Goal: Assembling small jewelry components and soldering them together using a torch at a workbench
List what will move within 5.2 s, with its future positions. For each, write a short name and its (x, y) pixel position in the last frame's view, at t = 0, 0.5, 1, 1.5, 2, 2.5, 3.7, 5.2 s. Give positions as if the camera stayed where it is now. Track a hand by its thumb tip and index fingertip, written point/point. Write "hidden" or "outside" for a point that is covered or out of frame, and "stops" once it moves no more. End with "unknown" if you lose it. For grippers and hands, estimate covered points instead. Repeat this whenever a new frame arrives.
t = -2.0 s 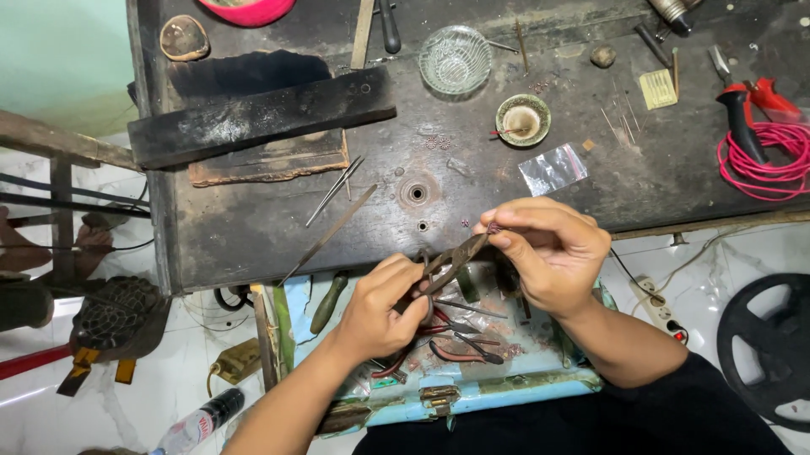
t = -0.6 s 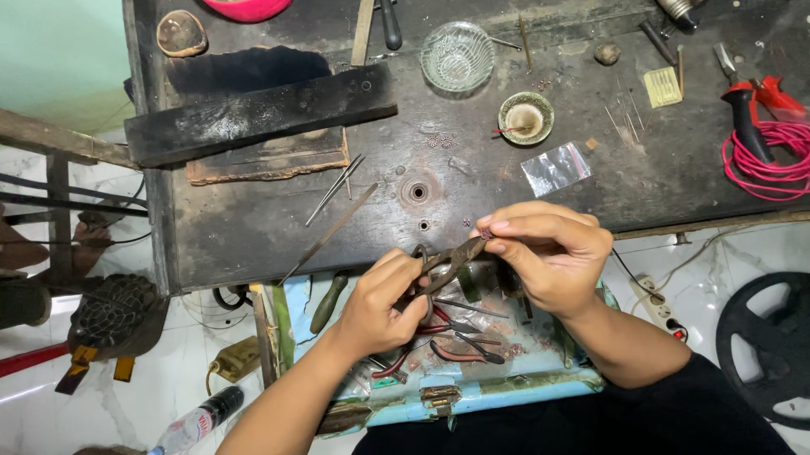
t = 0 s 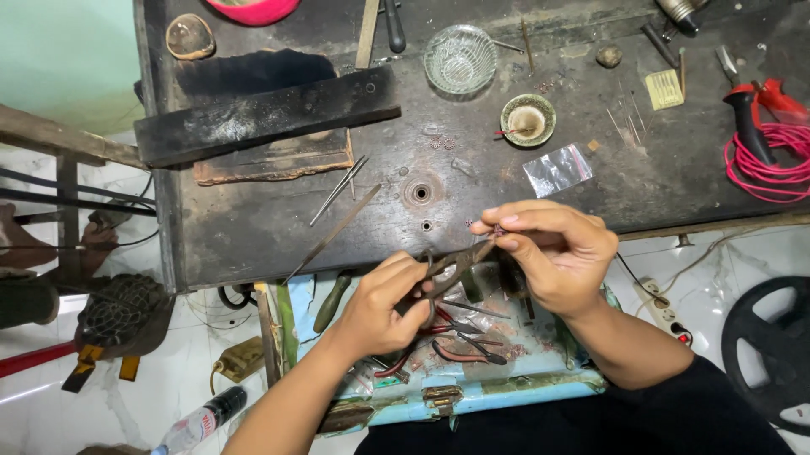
dark metal snips with loop handles: (453, 264) (449, 266) (452, 265) (451, 268) (444, 266) (443, 274) (445, 280) (446, 266)
tiny copper jewelry piece: (497, 231) (499, 236) (497, 236) (495, 239) (492, 247) (495, 263) (494, 277) (492, 236)
left hand: (435, 294)/(436, 284) (438, 300)/(432, 288) (438, 300)/(428, 292) (432, 299)/(428, 289) (417, 289)/(414, 268) (415, 281)/(412, 262) (417, 286)/(418, 261) (425, 295)/(422, 291)
right hand: (497, 237)/(498, 228) (502, 245)/(500, 216) (498, 244)/(500, 228) (493, 244)/(495, 231) (492, 250)/(491, 241) (496, 266)/(497, 260) (495, 276)/(496, 273) (487, 239)/(492, 228)

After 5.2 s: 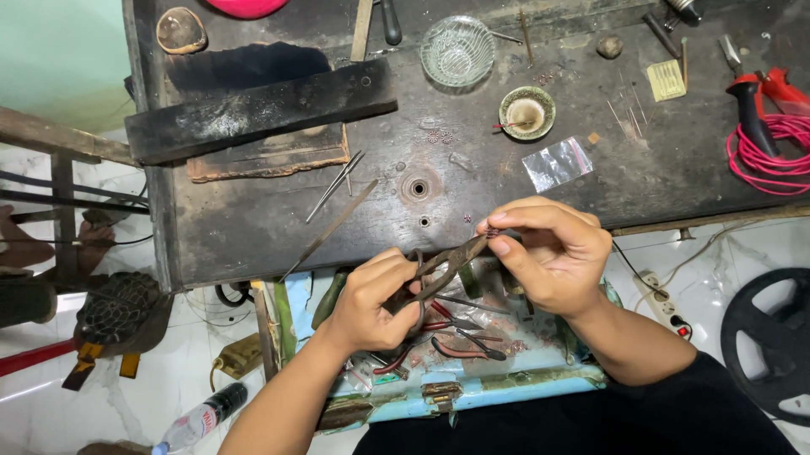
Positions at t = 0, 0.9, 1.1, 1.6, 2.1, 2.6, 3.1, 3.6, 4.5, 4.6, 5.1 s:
dark metal snips with loop handles: (445, 263) (447, 266) (445, 264) (435, 275) (430, 270) (453, 275) (432, 262) (420, 251) (444, 263) stops
left hand: (425, 292)/(421, 288) (434, 297)/(423, 298) (438, 298)/(423, 297) (434, 297)/(439, 284) (439, 293)/(435, 289) (442, 306)/(437, 300) (424, 294)/(412, 292) (426, 281)/(421, 273) (437, 296)/(422, 293) (436, 295)/(423, 294) (431, 291)/(418, 293)
right hand: (487, 236)/(492, 225) (488, 234)/(493, 222) (488, 234)/(493, 224) (484, 236)/(485, 221) (496, 227)/(502, 213) (512, 212)/(517, 212) (514, 202)/(523, 195) (496, 235)/(500, 215) (501, 233)/(503, 218) (497, 233)/(499, 217) (491, 233)/(494, 219)

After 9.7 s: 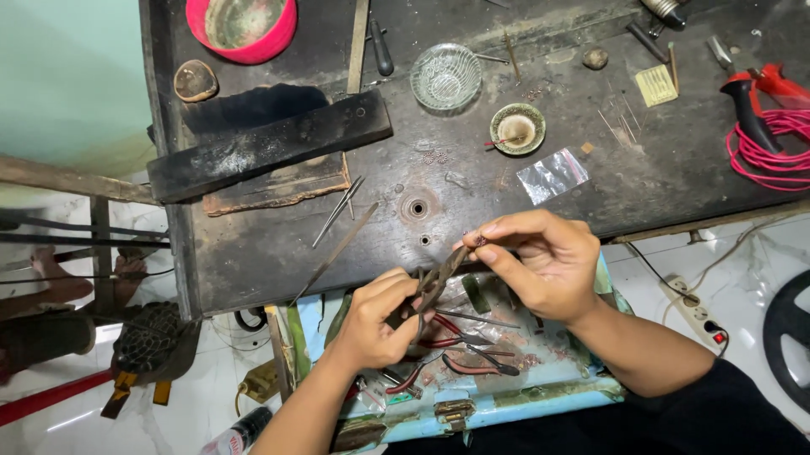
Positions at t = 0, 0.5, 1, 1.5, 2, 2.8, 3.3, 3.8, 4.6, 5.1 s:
dark metal snips with loop handles: (439, 277) (437, 271) (441, 273) (441, 275) (440, 275) (441, 273) (441, 273) (437, 271) (427, 261) (434, 265)
tiny copper jewelry piece: (480, 241) (475, 238) (475, 241) (474, 243) (475, 245) (474, 243) (474, 243) (474, 240) (506, 230) (505, 226)
right hand: (479, 250)/(483, 238) (474, 244)/(482, 234) (473, 245)/(479, 240) (471, 247)/(478, 244) (467, 249)/(477, 245) (471, 249)/(479, 243) (469, 248)/(478, 242) (471, 247)/(482, 241) (507, 240)/(520, 239) (500, 238)/(517, 227)

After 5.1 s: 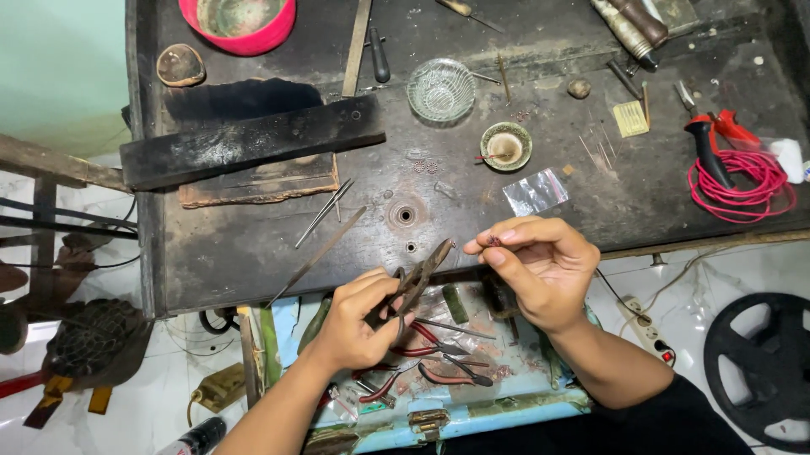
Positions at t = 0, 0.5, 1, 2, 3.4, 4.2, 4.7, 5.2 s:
dark metal snips with loop handles: (419, 276) (433, 285) (433, 284) (431, 284) (445, 329) (445, 321) (434, 320) (434, 320)
tiny copper jewelry piece: (494, 240) (472, 250) (468, 252) (465, 251) (467, 217) (455, 236) (454, 249) (453, 250)
left hand: (417, 312)/(403, 308) (419, 320)/(403, 320) (411, 318)/(399, 321) (402, 315)/(415, 296) (413, 339)/(408, 328) (416, 331)/(417, 318) (356, 255)/(356, 246) (326, 247)/(322, 240)
right hand: (488, 252)/(505, 242) (468, 260)/(478, 250) (465, 257)/(473, 252) (469, 245)/(477, 249) (467, 222)/(474, 209) (451, 240)/(454, 231) (451, 256)/(459, 245) (454, 255)/(458, 244)

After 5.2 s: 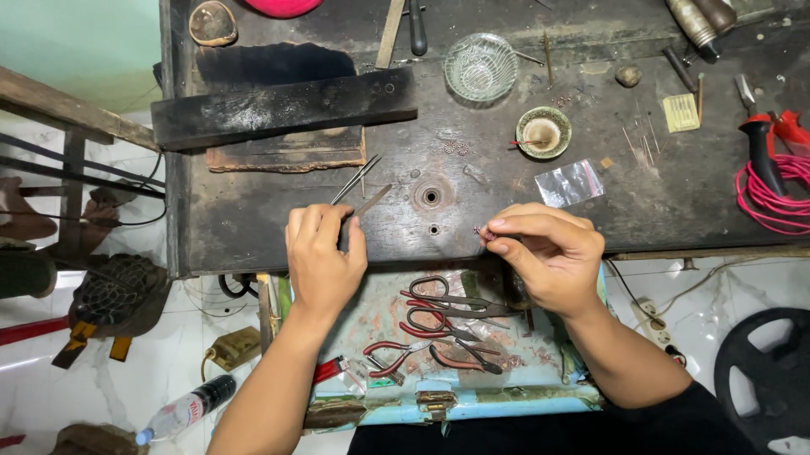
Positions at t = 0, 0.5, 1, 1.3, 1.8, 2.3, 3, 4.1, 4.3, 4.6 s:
tiny copper jewelry piece: (489, 235) (492, 238) (484, 238) (462, 214) (338, 105) (317, 108) stops
left hand: (353, 221)/(350, 214) (354, 219)/(354, 212) (356, 220)/(355, 212) (355, 220)/(353, 208) (349, 221)/(348, 208) (345, 220)/(345, 206) (345, 221)/(346, 207) (358, 223)/(356, 208) (359, 226)/(355, 212) (339, 222)/(335, 207)
right hand: (489, 240)/(493, 230) (488, 248)/(495, 230) (478, 246)/(482, 229) (463, 218)/(469, 206) (351, 110)/(342, 102) (330, 114)/(323, 106) (328, 115)/(321, 104) (273, 422)/(264, 420) unknown

